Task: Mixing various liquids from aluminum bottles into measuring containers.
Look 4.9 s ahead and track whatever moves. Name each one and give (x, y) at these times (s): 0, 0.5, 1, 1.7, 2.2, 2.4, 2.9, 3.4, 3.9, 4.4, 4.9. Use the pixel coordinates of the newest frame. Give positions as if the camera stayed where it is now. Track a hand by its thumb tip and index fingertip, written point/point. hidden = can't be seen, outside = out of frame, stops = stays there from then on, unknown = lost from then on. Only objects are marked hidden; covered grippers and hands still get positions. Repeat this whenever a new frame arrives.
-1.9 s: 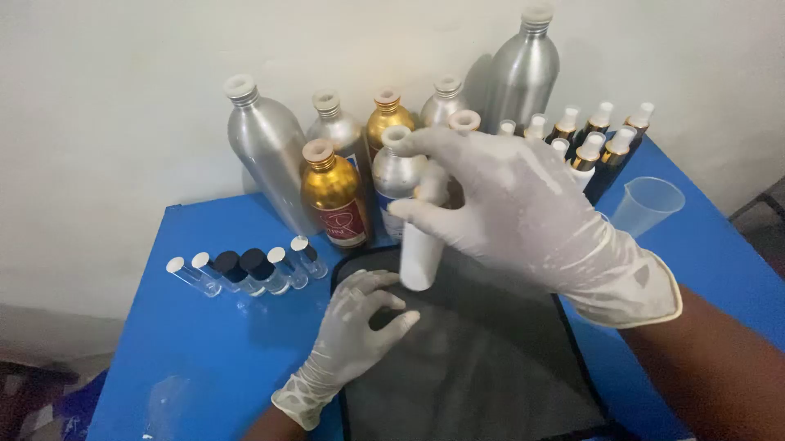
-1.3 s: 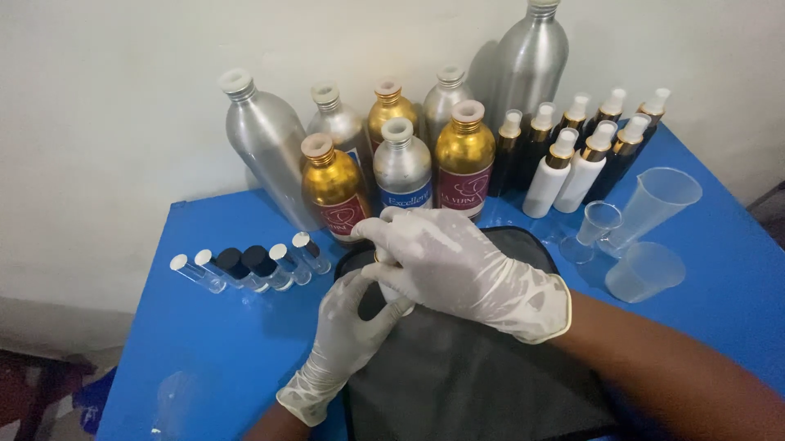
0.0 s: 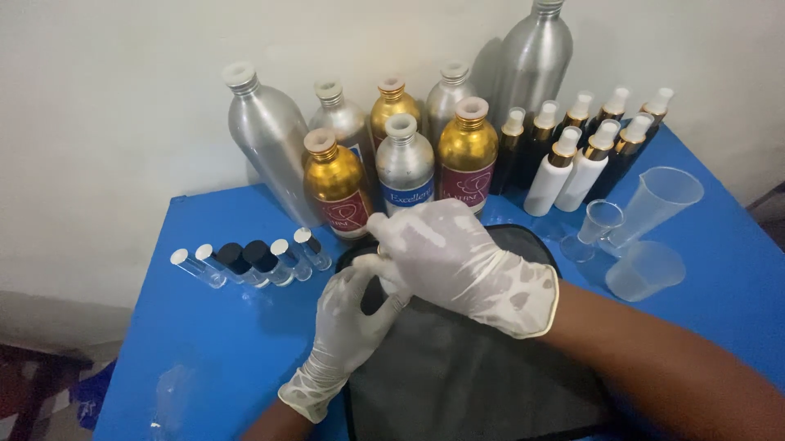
white spray bottle: (392, 284) (391, 282) (391, 281) (387, 275) (381, 268) (385, 273) (392, 273) (392, 283) (383, 268) (381, 263) (380, 261)
gold-collared spray pump with tube: hidden (385, 247) (383, 241) (382, 246) (367, 229) (371, 234) (387, 237) (389, 247) (397, 222) (435, 185) (507, 172)
left hand: (406, 296)/(382, 276) (405, 294)/(381, 276) (405, 292)/(379, 267) (402, 294)/(378, 262) (395, 282)/(376, 262) (400, 286)/(379, 268) (406, 290)/(380, 266) (408, 294)/(382, 268) (395, 286)/(370, 259) stops
right hand: (374, 269)/(389, 238) (365, 267)/(388, 232) (369, 259)/(382, 228) (382, 263)/(346, 220) (433, 333)/(438, 259) (445, 335)/(446, 262) (432, 289)/(444, 229) (372, 271)/(397, 242) (387, 243)/(379, 209) (401, 207)/(413, 172) (481, 179)/(488, 154)

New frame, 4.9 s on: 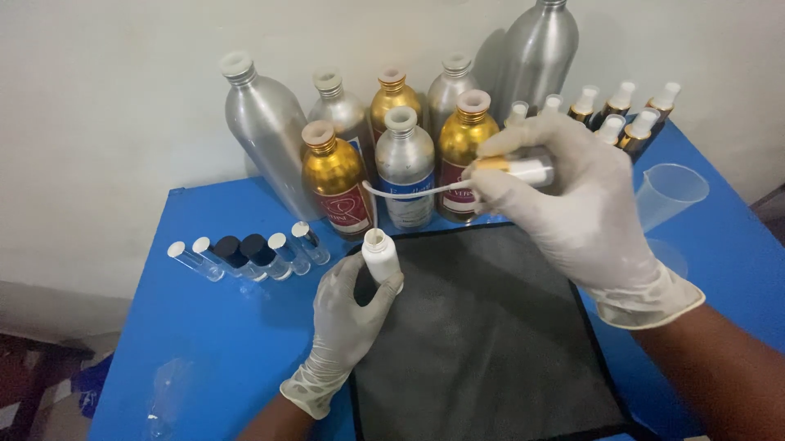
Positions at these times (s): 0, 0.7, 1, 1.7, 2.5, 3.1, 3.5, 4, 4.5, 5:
white spray bottle: (383, 260) (381, 265) (383, 265) (388, 270) (398, 282) (400, 290) (390, 293) (390, 283) stops
gold-collared spray pump with tube: (510, 170) (560, 249) (554, 253) (442, 195) (408, 263) (406, 263) (404, 263) (402, 262) (397, 252) (404, 262)
left hand: (398, 280)/(372, 256) (396, 286)/(370, 259) (398, 287)/(370, 254) (403, 290)/(380, 251) (409, 297)/(388, 260) (405, 308)/(395, 271) (398, 317)/(393, 276) (400, 305)/(381, 264) (403, 301)/(379, 265) (399, 304)/(379, 270)
right hand: (485, 178)/(492, 152) (540, 258)/(543, 233) (531, 265)/(536, 240) (451, 223)/(432, 196) (427, 275)/(394, 267) (428, 284)/(404, 280) (425, 297)/(397, 302) (404, 285)/(386, 262) (383, 268)/(403, 246) (383, 289)/(381, 216)

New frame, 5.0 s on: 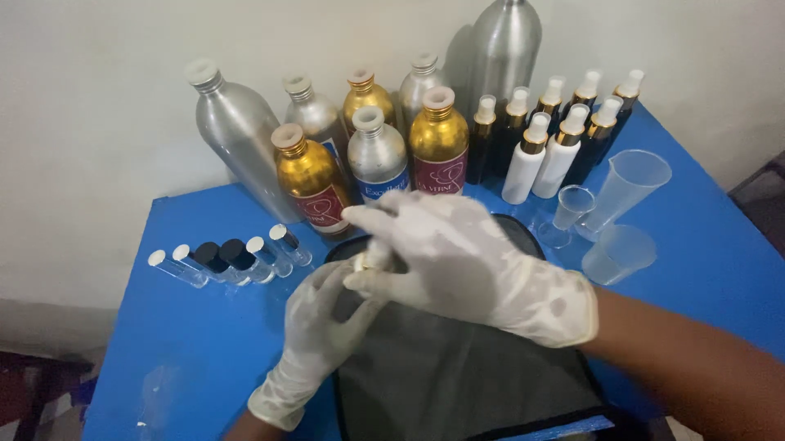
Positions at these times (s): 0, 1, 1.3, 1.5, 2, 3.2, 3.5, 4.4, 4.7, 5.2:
white spray bottle: (365, 277) (232, 293) stops
gold-collared spray pump with tube: (374, 255) (198, 274) stops
tall clear conical measuring cup: (624, 189) (624, 189) (617, 184) (629, 172) (552, 163) (350, 231) stops
white bottle stopper with red ring: (438, 98) (438, 98) (438, 98) (438, 98) (438, 98) (438, 98) (438, 98) (442, 92) (440, 94) (450, 83)
left hand: (382, 298)/(360, 265) (247, 300)/(223, 301) (246, 301)/(227, 305) (249, 302)/(225, 300) (224, 328)/(205, 309) (374, 262)/(342, 270) (375, 260)/(341, 273) (381, 263)/(355, 246) (382, 264)/(352, 264) (379, 264)/(355, 259)
right hand: (358, 283)/(353, 210) (620, 195)/(639, 148) (626, 189)/(639, 146) (647, 169)/(655, 131) (609, 165)/(632, 92) (351, 221)/(343, 167) (420, 121)/(435, 48) (417, 157)/(464, 63) (416, 161)/(463, 60) (424, 152)/(473, 46)

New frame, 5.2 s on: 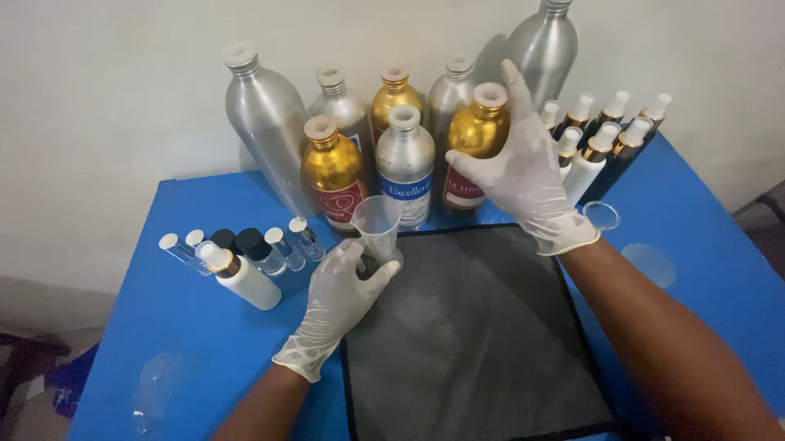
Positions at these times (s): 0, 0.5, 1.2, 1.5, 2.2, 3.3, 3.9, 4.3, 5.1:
gold aluminum bottle with maroon label: (475, 148) (504, 185) (508, 225) (506, 222) (516, 227) (513, 229) (507, 227) stops
white bottle stopper with red ring: (489, 94) (515, 127) (506, 180) (504, 180) (506, 178) (501, 173) (473, 312) (467, 344) (458, 345)
left hand: (397, 267)/(371, 260) (400, 269)/(368, 247) (401, 291)/(375, 298) (471, 270)/(458, 230) (546, 184)/(515, 141) (544, 178)/(483, 159) (487, 329)/(473, 296) (474, 368)/(464, 322) (402, 269)/(360, 277)
right hand: (453, 159)/(514, 61) (476, 202)/(539, 82) (475, 258)/(528, 151) (479, 269)/(506, 178) (474, 268)/(494, 191) (472, 268)/(495, 193) (472, 268)/(497, 192) (471, 269)/(495, 192) (465, 275)/(484, 206)

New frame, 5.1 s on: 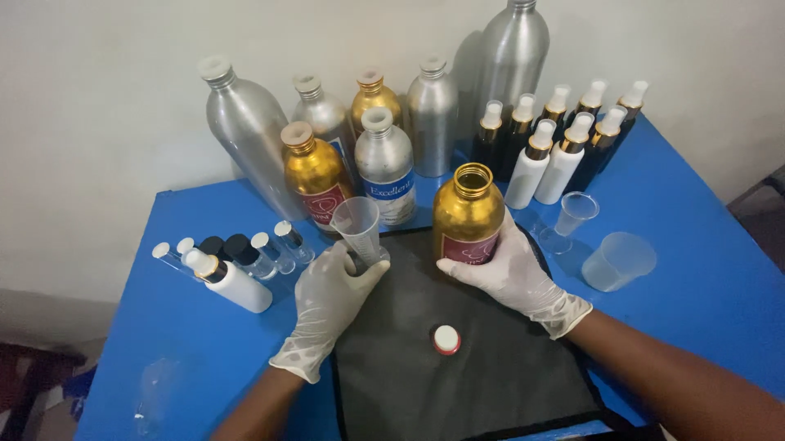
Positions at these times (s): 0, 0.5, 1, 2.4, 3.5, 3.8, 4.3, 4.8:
gold aluminum bottle with maroon label: (467, 222) (455, 198) (445, 202) (442, 209) (438, 208) stops
left hand: (387, 267)/(347, 276) (389, 264)/(362, 271) (392, 271)/(363, 270) (393, 273)/(366, 264) stops
right hand: (444, 269)/(462, 201) (436, 252)/(465, 162) (429, 253)/(456, 170) (443, 245)/(460, 169) stops

